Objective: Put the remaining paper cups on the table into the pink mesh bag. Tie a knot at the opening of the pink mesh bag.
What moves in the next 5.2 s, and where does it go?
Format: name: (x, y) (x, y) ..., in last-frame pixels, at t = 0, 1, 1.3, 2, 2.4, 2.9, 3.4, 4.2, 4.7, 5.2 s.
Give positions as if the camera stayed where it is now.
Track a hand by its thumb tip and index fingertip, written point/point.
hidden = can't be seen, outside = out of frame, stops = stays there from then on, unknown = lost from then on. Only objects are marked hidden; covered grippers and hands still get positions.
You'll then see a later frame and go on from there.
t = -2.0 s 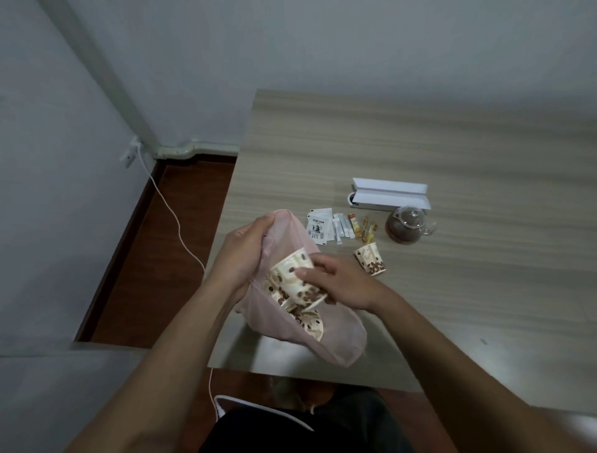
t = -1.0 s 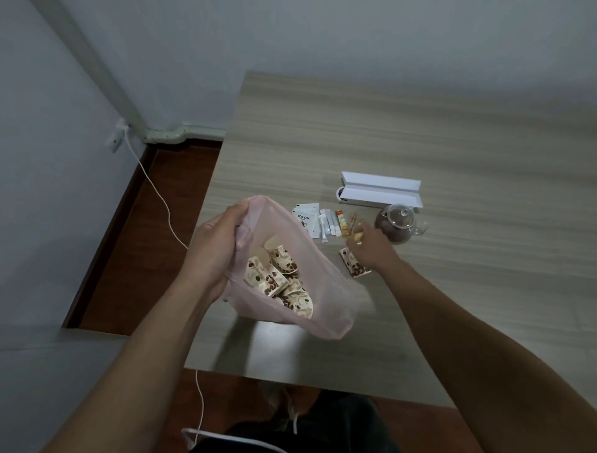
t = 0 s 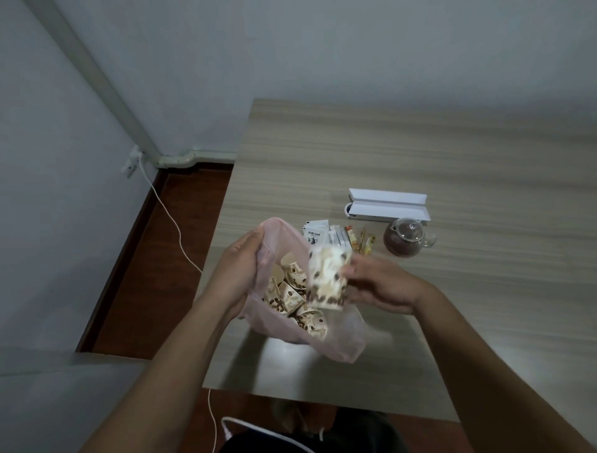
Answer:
pink mesh bag: (300, 301) (263, 307) (267, 308) (262, 317) (270, 311) (297, 286) (310, 283) (317, 288) (317, 293) (309, 319)
left hand: (259, 227)/(274, 230) (202, 252)/(213, 244) (216, 245)/(225, 233) (250, 232)/(254, 216) (240, 239)/(242, 218) (220, 236)/(227, 213) (215, 238)/(222, 225) (214, 233)/(237, 235) (239, 226)/(243, 253) (317, 314)/(320, 278)
right hand: (335, 273)/(324, 267) (344, 278)/(357, 268) (345, 282)/(384, 251) (285, 321)/(304, 296) (331, 289)/(335, 305) (408, 278)/(410, 289) (410, 253)/(407, 263) (427, 241)/(435, 248) (405, 245)/(409, 261) (383, 227)/(380, 247)

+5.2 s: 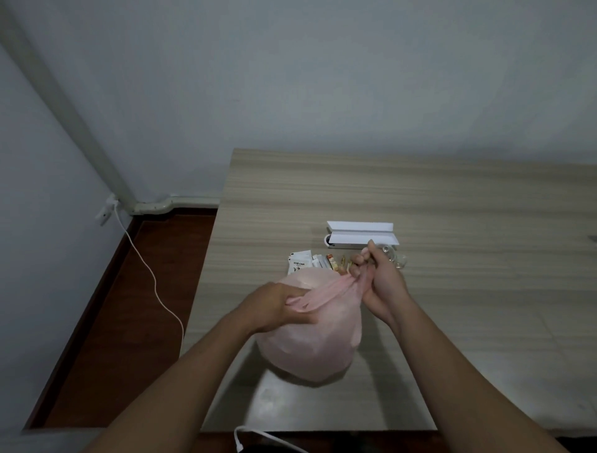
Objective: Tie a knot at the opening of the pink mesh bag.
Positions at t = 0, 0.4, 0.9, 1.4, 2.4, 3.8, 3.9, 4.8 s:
pink mesh bag: (311, 329) (303, 340) (320, 314) (310, 329) (300, 343) (322, 359) (327, 364) (317, 345)
left hand: (318, 322)/(316, 293) (314, 312)/(311, 291) (327, 271)/(330, 288) (317, 257)/(320, 242) (281, 225)/(302, 214) (307, 265)/(323, 263) (330, 269)/(328, 257) (302, 262)/(307, 270)
right hand: (365, 243)/(366, 258) (341, 255)/(328, 267) (332, 254)/(331, 266) (345, 263)/(335, 284) (292, 281)/(299, 288) (333, 256)/(332, 269) (322, 281)/(321, 290) (326, 258)/(330, 291)

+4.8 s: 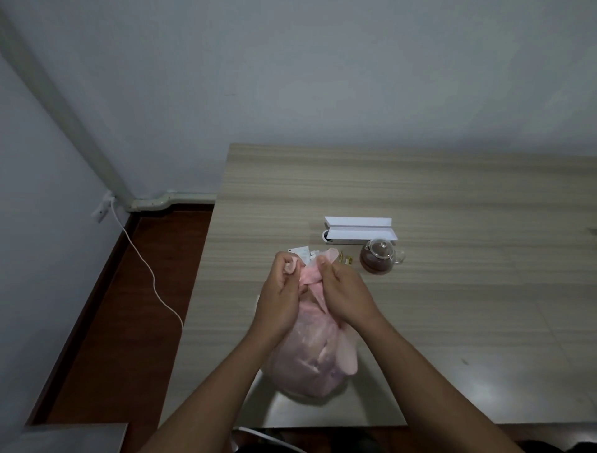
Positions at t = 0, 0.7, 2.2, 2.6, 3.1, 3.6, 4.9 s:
pink mesh bag: (312, 344) (300, 349) (305, 334) (309, 335) (305, 339) (301, 352) (309, 345)
left hand: (297, 260)/(302, 268) (301, 265)/(306, 270) (278, 289)/(279, 300) (293, 286)/(295, 289) (297, 312)/(295, 313) (295, 312)/(295, 300) (311, 316)/(297, 318)
right hand: (322, 256)/(325, 289) (317, 289)/(320, 298) (337, 290)/(334, 293) (333, 279)/(319, 307) (318, 305)/(314, 303) (312, 309)/(308, 317) (309, 304)/(324, 308)

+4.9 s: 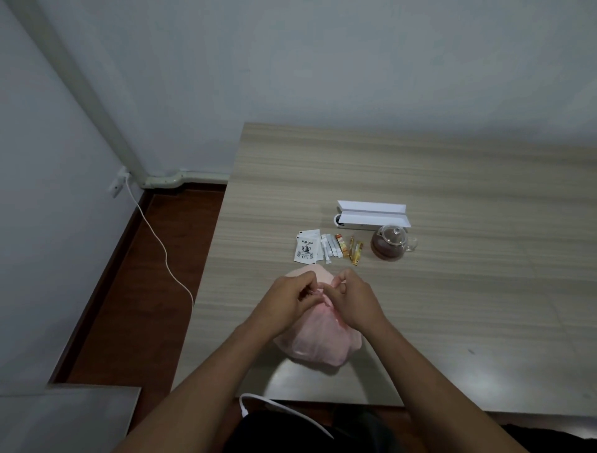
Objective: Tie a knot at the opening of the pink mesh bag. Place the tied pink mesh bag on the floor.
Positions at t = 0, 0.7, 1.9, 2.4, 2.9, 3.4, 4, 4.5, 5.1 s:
pink mesh bag: (318, 324) (309, 337) (302, 334) (305, 332) (295, 328) (269, 402) outside hidden hidden
left hand: (321, 296)/(308, 296) (319, 292)/(311, 289) (297, 306)/(288, 309) (290, 322)/(296, 314) (294, 323)/(296, 325) (257, 393)/(254, 389) outside unknown
right hand: (319, 285)/(334, 289) (324, 309)/(326, 310) (318, 309)/(313, 303) (333, 308)/(332, 325) (313, 316)/(306, 311) (273, 376)/(265, 376) outside unknown

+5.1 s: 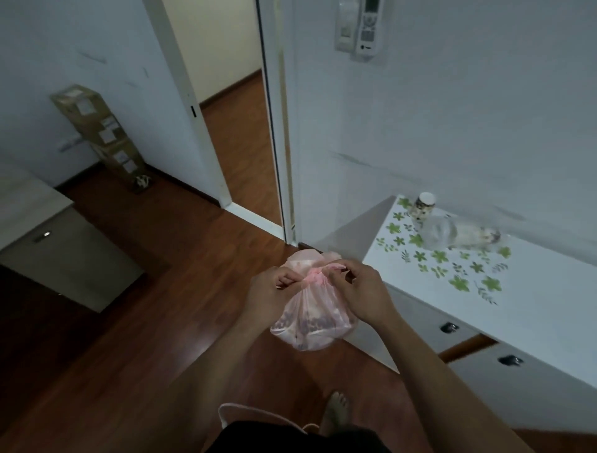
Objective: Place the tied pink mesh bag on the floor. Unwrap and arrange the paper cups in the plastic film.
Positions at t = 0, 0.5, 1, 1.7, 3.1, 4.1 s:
pink mesh bag: (313, 305) (304, 239) (295, 213) (300, 248) (312, 257) (312, 257)
left hand: (303, 285)/(303, 281) (297, 213)/(296, 212) (287, 189)/(289, 190) (297, 236)/(297, 236) (307, 180)/(312, 179) (382, 200)/(389, 202)
right hand: (328, 270)/(323, 268) (312, 204)/(313, 205) (298, 181)/(300, 188) (304, 235)/(303, 235) (321, 190)/(319, 193) (458, 207)/(451, 205)

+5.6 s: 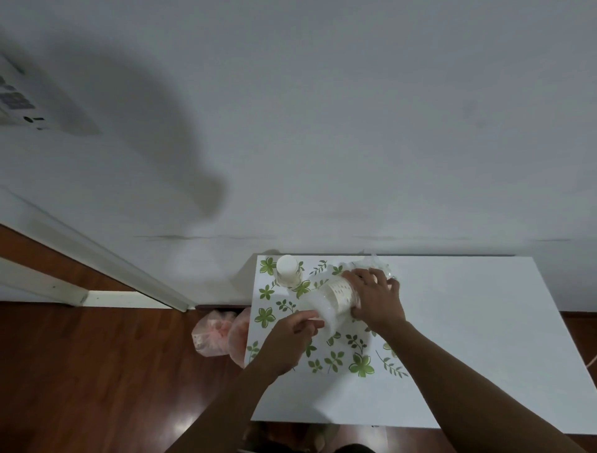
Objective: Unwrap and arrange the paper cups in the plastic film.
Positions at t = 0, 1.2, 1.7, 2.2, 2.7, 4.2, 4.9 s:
stack of printed paper cups: (341, 294) (325, 310) (323, 303) (317, 292) (311, 297) (282, 271) (286, 260)
clear plastic sleeve of paper cups: (358, 283) (342, 316) (341, 309) (334, 299) (332, 304) (358, 294) (355, 279)
left hand: (310, 325)/(316, 314) (317, 323)/(308, 323) (290, 319)/(295, 326) (293, 303)/(300, 309) (285, 311)/(293, 317) (280, 276)/(281, 270) (289, 275)/(283, 257)
right hand: (354, 315)/(347, 276) (324, 336)/(334, 288) (321, 327)/(335, 281) (322, 320)/(336, 281) (316, 327)/(332, 286) (342, 317)/(360, 296) (338, 282)/(355, 271)

